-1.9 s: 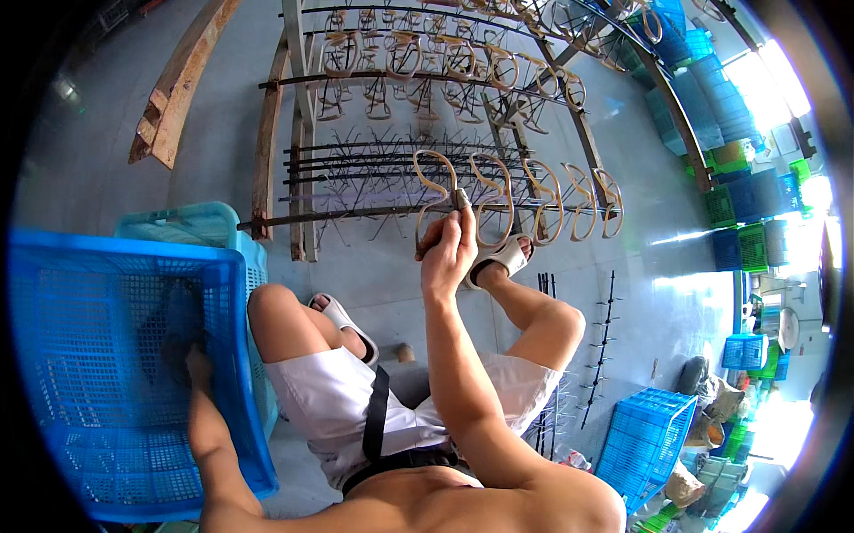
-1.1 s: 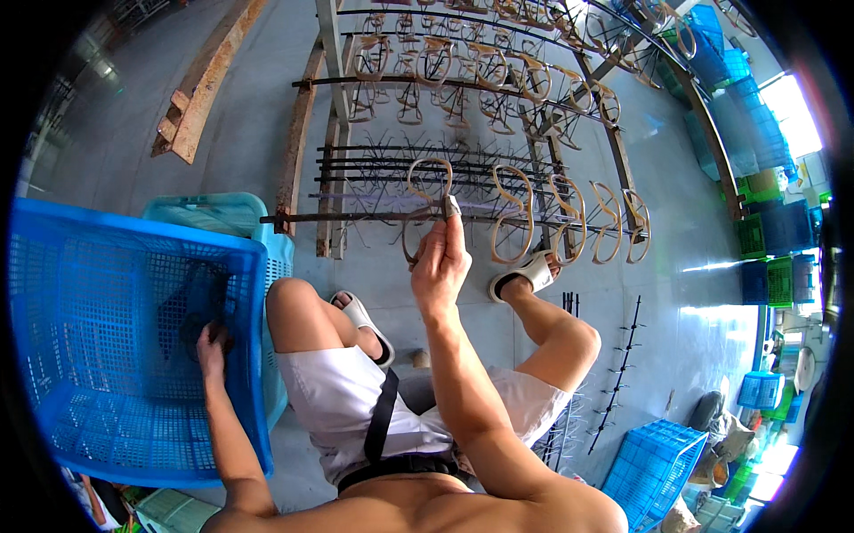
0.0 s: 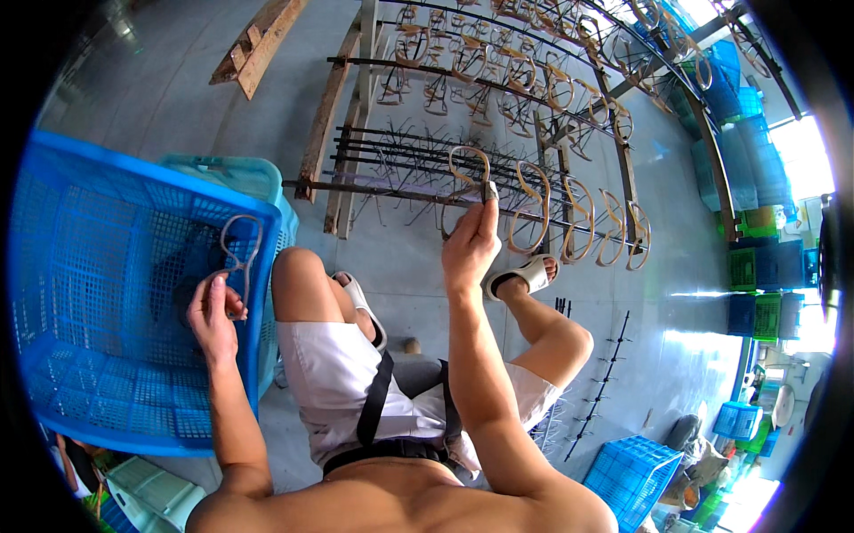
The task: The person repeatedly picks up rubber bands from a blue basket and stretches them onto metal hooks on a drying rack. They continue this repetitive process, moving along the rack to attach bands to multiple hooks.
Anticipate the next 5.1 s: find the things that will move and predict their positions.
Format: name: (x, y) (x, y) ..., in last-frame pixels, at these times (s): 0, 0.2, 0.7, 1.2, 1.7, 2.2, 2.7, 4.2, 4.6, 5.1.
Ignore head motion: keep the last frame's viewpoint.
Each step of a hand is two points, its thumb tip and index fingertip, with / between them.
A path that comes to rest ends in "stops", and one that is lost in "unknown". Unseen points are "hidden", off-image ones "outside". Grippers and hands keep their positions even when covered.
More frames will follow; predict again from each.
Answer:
tan eyeglass frame: (467, 192) (471, 191) (398, 215) stops
tan eyeglass frame: (239, 264) (273, 266) (412, 235) (411, 184) (415, 190) (406, 185) (390, 183) (427, 183) hidden hidden
tan eyeglass frame: hidden hidden hidden hidden hidden hidden hidden (221, 270) (263, 306) (364, 286)
left hand: (216, 280)/(229, 277) (243, 284)/(261, 282) (243, 262)/(247, 265) (220, 234)/(223, 233) (212, 262)/(218, 261) (219, 263)/(226, 265) (216, 263)/(225, 269) (223, 285)/(235, 282) (278, 318)/(287, 310) (234, 269)/(238, 273)
right hand: (476, 207)/(482, 192) (473, 213)/(483, 202) (431, 269)/(428, 251) (442, 210)/(449, 195) (430, 203)/(433, 184) (420, 202)/(424, 182) (396, 203)/(403, 184) (430, 203)/(416, 205) (393, 282)/(391, 278) (417, 291)/(407, 288)

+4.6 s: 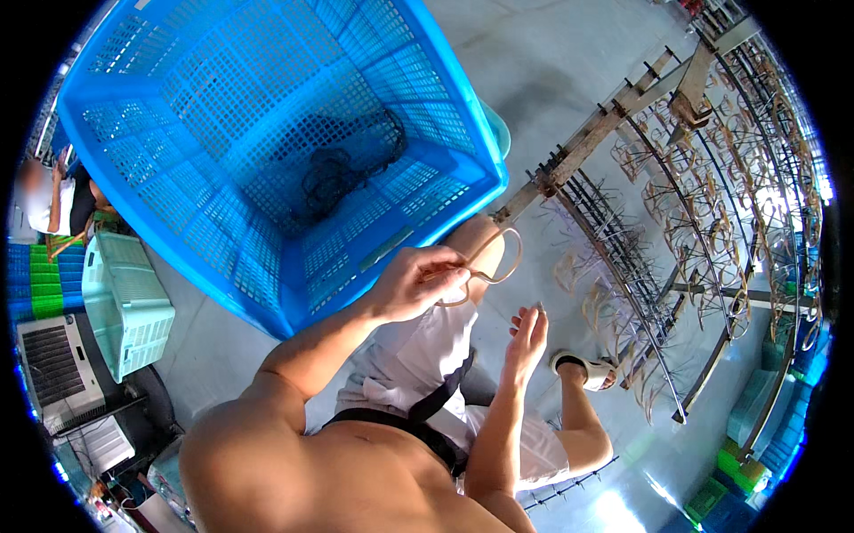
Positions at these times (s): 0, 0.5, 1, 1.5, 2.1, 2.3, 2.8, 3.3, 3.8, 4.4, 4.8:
tan eyeglass frame: (478, 263) (561, 314) (699, 439) (686, 391) (691, 393) (690, 394) (689, 393) (687, 388) (688, 390) (693, 404) (693, 404)
tan eyeglass frame: hidden hidden hidden (370, 189) (511, 346) (518, 352) (533, 357) (543, 364) (563, 381) (613, 387) (687, 385)
tan eyeglass frame: hidden hidden hidden (369, 189) (506, 342) (512, 348) (526, 351) (535, 358) (555, 375) (613, 361) (567, 373)
left hand: (463, 276)/(470, 273) (409, 186)/(405, 190) (323, 176)/(318, 173) (369, 138)/(368, 161) (517, 299)/(511, 336) (521, 318)/(516, 342) (523, 354)/(531, 345) (527, 364)/(539, 352) (549, 377)/(547, 363) (599, 387)/(605, 380) (557, 376)/(567, 357)
right hand: (540, 311)/(535, 305) (585, 345)/(577, 335) (687, 454)/(690, 449) (684, 410)/(686, 403) (688, 410)/(690, 402) (687, 411)/(690, 404) (686, 412)/(688, 404) (682, 405)/(687, 396) (685, 405)/(687, 397) (594, 408)/(592, 394) (675, 399)/(682, 394)

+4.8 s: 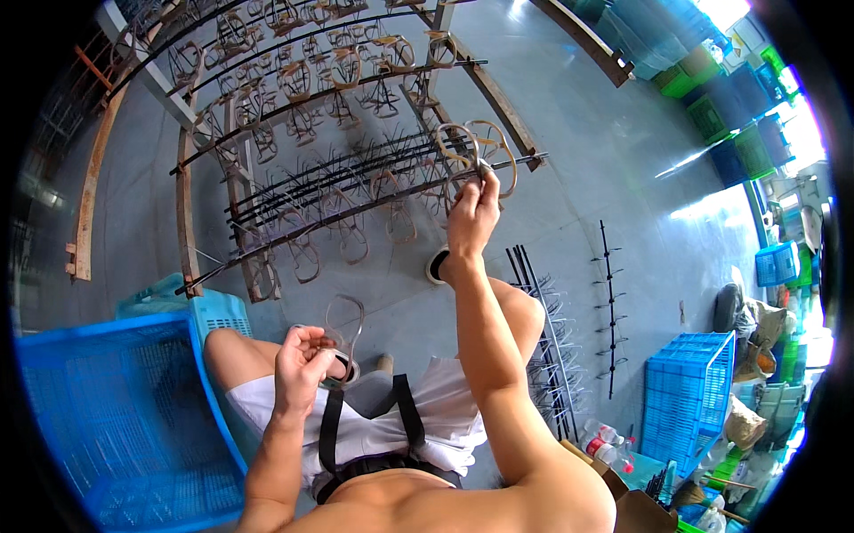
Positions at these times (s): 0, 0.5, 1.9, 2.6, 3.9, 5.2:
tan eyeglass frame: (458, 163) (443, 165) (419, 173) (433, 173) stops
tan eyeglass frame: (338, 336) (360, 348) (355, 342) (335, 331) (390, 184) (388, 177)
left hand: (329, 351)/(320, 331) (340, 366)/(341, 356) (331, 358)/(332, 352) (312, 351)/(313, 341) (191, 284)/(199, 277) (187, 294)/(195, 287)
right hand: (476, 182)/(479, 167) (462, 178)/(460, 166) (435, 181)/(437, 169) (439, 201)/(458, 183) (409, 193)/(401, 193) (401, 187)/(400, 182)

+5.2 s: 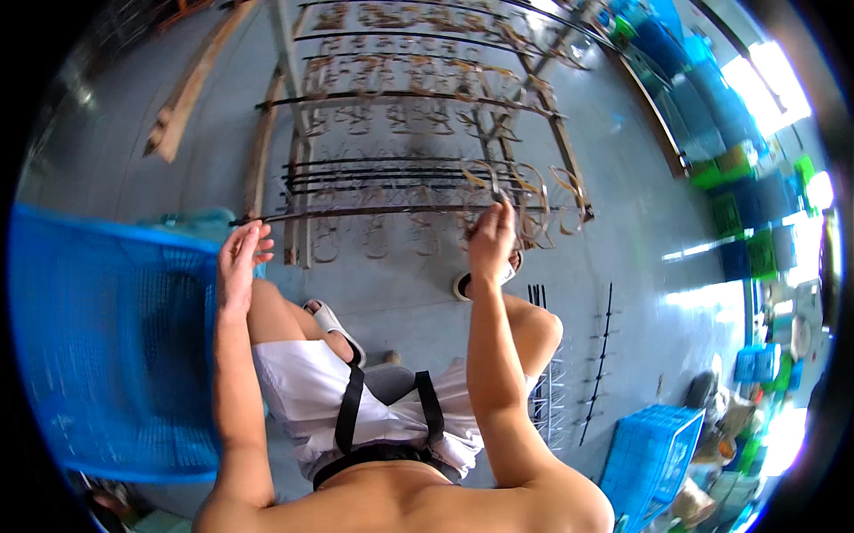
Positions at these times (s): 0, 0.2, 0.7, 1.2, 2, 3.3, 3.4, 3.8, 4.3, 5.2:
tan eyeglass frame: hidden hidden hidden (178, 287) (458, 207) (433, 200) (433, 201) (423, 201) (420, 204) (431, 202)
tan eyeglass frame: hidden hidden hidden (174, 288) (303, 314) (277, 245) (277, 246) (276, 251) (278, 250) (380, 209)
black rod with wire hooks: (424, 209) (422, 201) (422, 201) (422, 201) (422, 201) (428, 215) (429, 215) (429, 215) (426, 214) (407, 212)
left hand: (248, 228)/(257, 225) (189, 270)/(191, 271) (216, 291)/(206, 291) (182, 284)/(192, 284) (266, 286)/(293, 298) (266, 216)/(271, 217) (267, 217)/(272, 218) (267, 220)/(273, 221) (269, 222)/(278, 221) (273, 238)/(272, 231)
right hand: (496, 207)/(493, 203) (499, 240)/(510, 229) (398, 325)/(399, 313) (316, 309)/(320, 304) (470, 234)/(468, 226) (447, 216)/(443, 204) (448, 216)/(444, 203) (435, 216)/(434, 201) (433, 216)/(434, 200) (406, 236)/(400, 227)

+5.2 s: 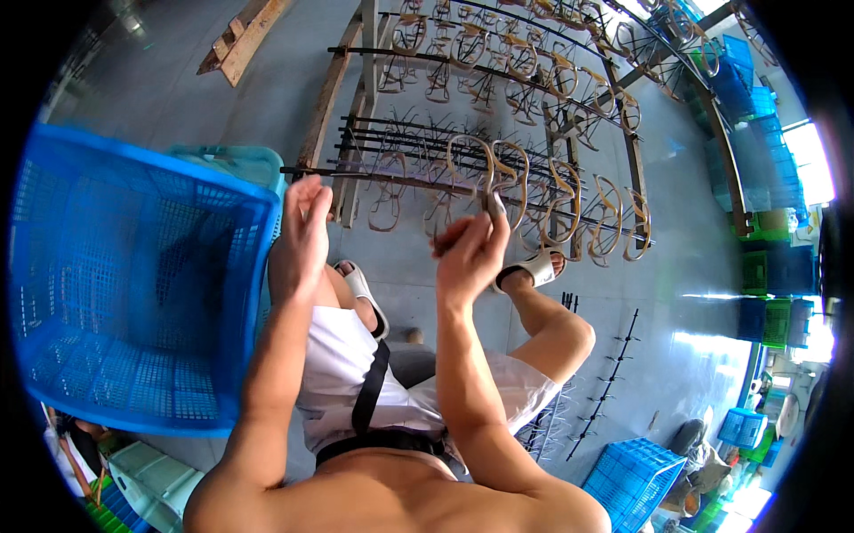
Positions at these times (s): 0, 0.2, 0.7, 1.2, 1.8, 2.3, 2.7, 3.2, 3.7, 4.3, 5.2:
tan eyeglass frame: (466, 187) (455, 183) (447, 172) (428, 167) (432, 175) (436, 208) (435, 199) (434, 188) (433, 177) stops
tan eyeglass frame: hidden hidden hidden hidden hidden hidden hidden (205, 250) (244, 232) (373, 175) (383, 162)
brown eyeglass frame: hidden hidden hidden hidden hidden hidden hidden (200, 258) (246, 267) (249, 287) (341, 217)
left hand: (325, 192)/(324, 184) (343, 179)/(342, 169) (338, 178)/(342, 174) (346, 183)/(350, 179) (346, 182)/(351, 177) (248, 203)/(243, 202) (227, 261)/(216, 258) (196, 266)/(197, 257) (254, 271)/(242, 240) (230, 255)/(238, 235) (344, 195)/(346, 177)
right hand: (476, 219)/(470, 207) (467, 195)/(464, 191) (465, 197)/(459, 184) (432, 183)/(432, 175) (440, 185)/(441, 178) (454, 239)/(465, 222) (398, 285)/(403, 269) (225, 266)/(233, 249) (268, 252)/(275, 251) (377, 198)/(377, 194) (391, 183)/(395, 176)

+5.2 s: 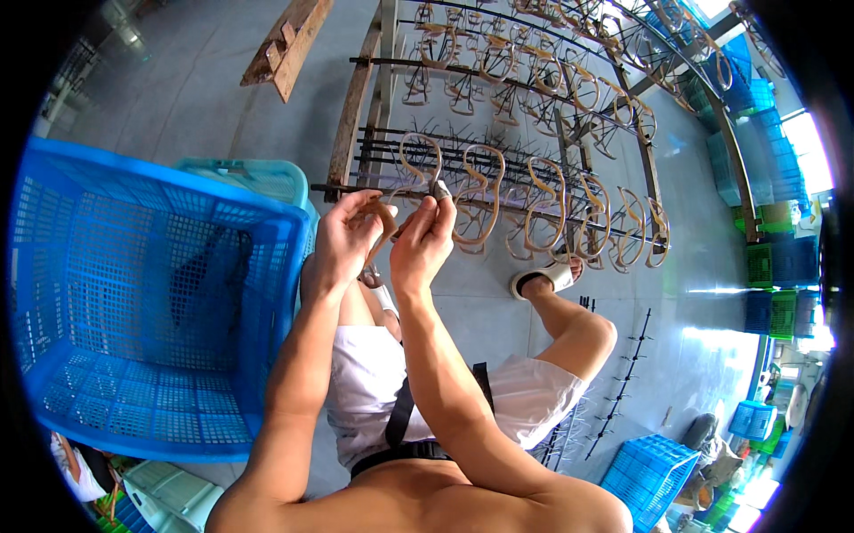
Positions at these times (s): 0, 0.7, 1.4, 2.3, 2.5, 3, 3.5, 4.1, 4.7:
tan eyeglass frame: (544, 204) (544, 204) (544, 204) (544, 204) (544, 204) (543, 212) (598, 202) hidden hidden
tan eyeglass frame: (479, 195) (479, 195) (479, 195) (479, 195) (479, 195) (478, 200) (550, 189) hidden hidden
tan eyeglass frame: (418, 180) (398, 181) (396, 182) (397, 188) (397, 188) (389, 187) (456, 166) hidden hidden
brown eyeglass frame: (376, 237) (369, 246) (364, 249) (362, 189) (361, 194) (333, 209) (239, 74) hidden hidden
black rod with wire hooks: (507, 207) (507, 207) (505, 207) (508, 208) (508, 208) (523, 213) (528, 192) hidden hidden
left hand: (379, 214)/(379, 195) (369, 204)/(374, 208) (367, 199)/(373, 203) (391, 142)/(382, 156) (388, 137)/(382, 154) (336, 202)/(336, 179) (323, 196)/(323, 171) unknown
right hand: (427, 201)/(430, 194) (405, 204)/(407, 193) (406, 203)/(409, 192) (409, 209)/(411, 198) (404, 210)/(413, 192) (612, 292)/(616, 294) (653, 244)/(660, 235) (811, 276)/(818, 276) unknown

